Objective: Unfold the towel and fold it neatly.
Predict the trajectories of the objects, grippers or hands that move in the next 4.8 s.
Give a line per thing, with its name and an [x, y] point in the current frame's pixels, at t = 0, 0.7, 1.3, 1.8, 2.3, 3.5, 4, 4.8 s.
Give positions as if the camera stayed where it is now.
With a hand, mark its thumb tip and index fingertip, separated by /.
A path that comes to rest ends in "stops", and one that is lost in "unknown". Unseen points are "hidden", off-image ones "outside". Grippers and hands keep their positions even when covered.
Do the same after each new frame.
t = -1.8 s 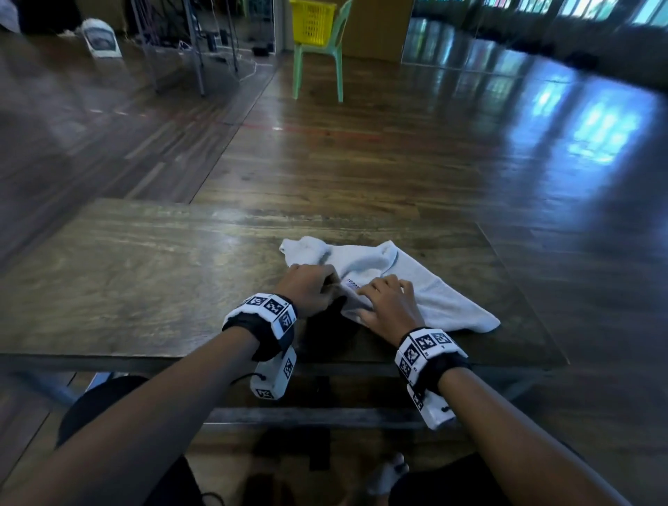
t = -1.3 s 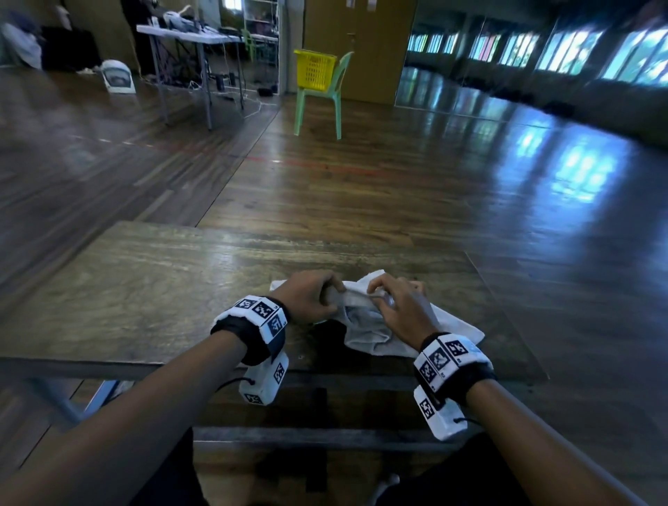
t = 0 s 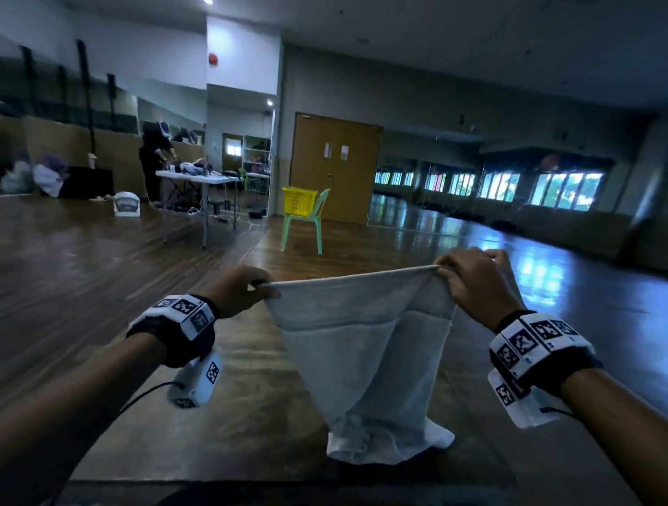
white towel with checkered stripe: [374, 360] [334, 259] [280, 300] [271, 390] [274, 430] [278, 407] [278, 408] [273, 426]
left hand: [280, 292]/[268, 296] [198, 33]/[199, 39] [181, 160]/[183, 160] [200, 303]/[201, 305] [201, 445]/[205, 447] [209, 435]/[214, 432] [200, 440]/[207, 437] [174, 502]/[185, 484]
right hand: [440, 267]/[436, 268] [473, 52]/[480, 47] [363, 165]/[364, 163] [348, 300]/[342, 299] [335, 443]/[332, 449] [354, 435]/[346, 432] [351, 442]/[345, 439] [342, 482]/[342, 467]

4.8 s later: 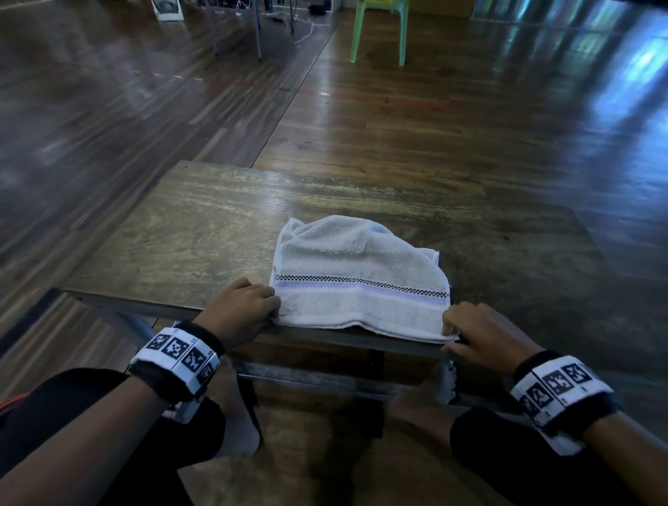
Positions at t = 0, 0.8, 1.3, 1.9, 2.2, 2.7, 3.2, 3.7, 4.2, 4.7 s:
white towel with checkered stripe: [360, 280] [400, 275] [375, 287] [365, 312] [365, 312] [369, 282] [371, 285] [370, 286] [370, 291] [369, 292]
left hand: [260, 337]/[268, 325] [244, 196]/[249, 187] [263, 183]/[266, 179] [272, 298]/[270, 295] [274, 288]/[273, 288] [288, 255]/[290, 256] [281, 291]/[283, 290] [280, 295]/[283, 290] [281, 289]/[283, 285] [274, 315]/[279, 310]
right hand: [442, 348]/[444, 332] [568, 244]/[569, 236] [515, 210]/[511, 203] [455, 318]/[450, 310] [443, 317]/[440, 312] [449, 270]/[446, 266] [465, 316]/[462, 308] [469, 324]/[464, 314] [458, 316]/[453, 309] [468, 346]/[461, 334]

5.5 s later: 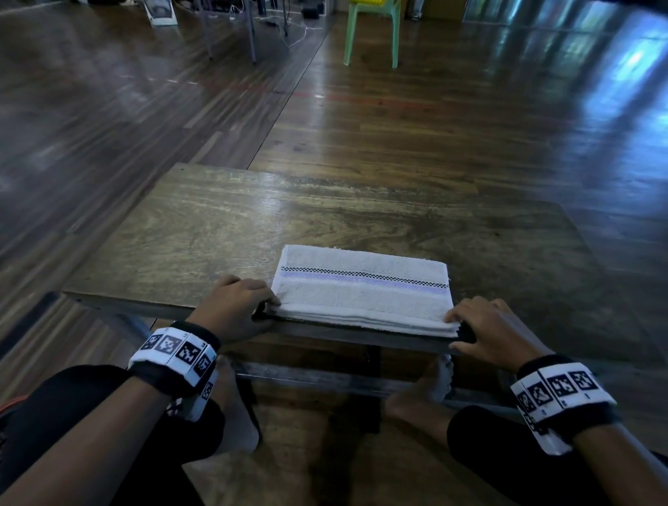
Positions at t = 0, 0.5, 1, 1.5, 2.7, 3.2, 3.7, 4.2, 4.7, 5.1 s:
white towel with checkered stripe: [363, 289] [367, 295] [364, 312] [363, 300] [353, 297] [311, 276] [311, 278] [362, 271] [375, 279] [354, 274]
left hand: [270, 323]/[275, 306] [271, 299]/[269, 292] [279, 265]/[282, 264] [288, 247]/[285, 233] [338, 300]/[328, 291] [343, 316]/[348, 301] [372, 353]/[371, 335] [392, 306]/[388, 300] [352, 273]/[347, 273] [311, 256]/[307, 263]
right hand: [449, 345]/[443, 320] [473, 316]/[467, 307] [451, 288]/[449, 293] [438, 264]/[432, 262] [399, 286]/[412, 263] [399, 284]/[395, 273] [401, 282]/[400, 276] [444, 245]/[439, 245] [422, 243]/[414, 233] [363, 223]/[363, 226]

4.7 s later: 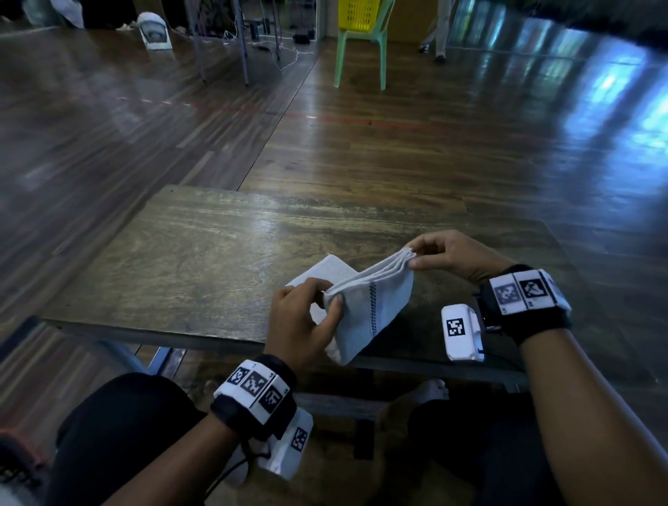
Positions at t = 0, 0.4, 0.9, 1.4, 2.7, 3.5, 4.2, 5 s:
white towel with checkered stripe: [363, 303] [343, 297] [328, 302] [330, 316] [332, 317] [325, 316] [324, 317] [331, 328]
left hand: [339, 297]/[335, 298] [299, 279]/[296, 286] [282, 287]/[276, 294] [282, 281]/[282, 284] [311, 287]/[315, 281] [309, 299]/[298, 274] [284, 311]/[266, 327] [290, 316]/[293, 314]
right hand: [409, 265]/[401, 255] [351, 245]/[351, 248] [327, 254]/[332, 258] [345, 273]/[345, 274] [347, 276]/[342, 278] [337, 296]/[341, 271] [350, 300]/[364, 316] [371, 312]/[367, 308]

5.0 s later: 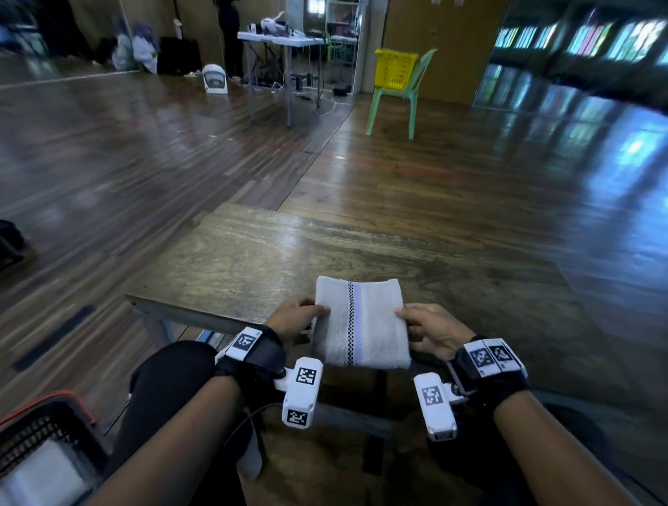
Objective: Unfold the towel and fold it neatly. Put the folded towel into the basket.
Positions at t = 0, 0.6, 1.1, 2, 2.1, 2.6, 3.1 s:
white towel with checkered stripe: [360, 322] [364, 250] [134, 256] outside outside [18, 494] [10, 495]
left hand: [327, 308]/[329, 308] [311, 224]/[314, 220] [33, 244]/[44, 237] outside outside outside outside
right hand: [395, 313]/[391, 310] [427, 230]/[413, 231] [205, 210]/[202, 221] outside [8, 457]/[1, 463] [46, 454]/[58, 457] [21, 476]/[20, 447]

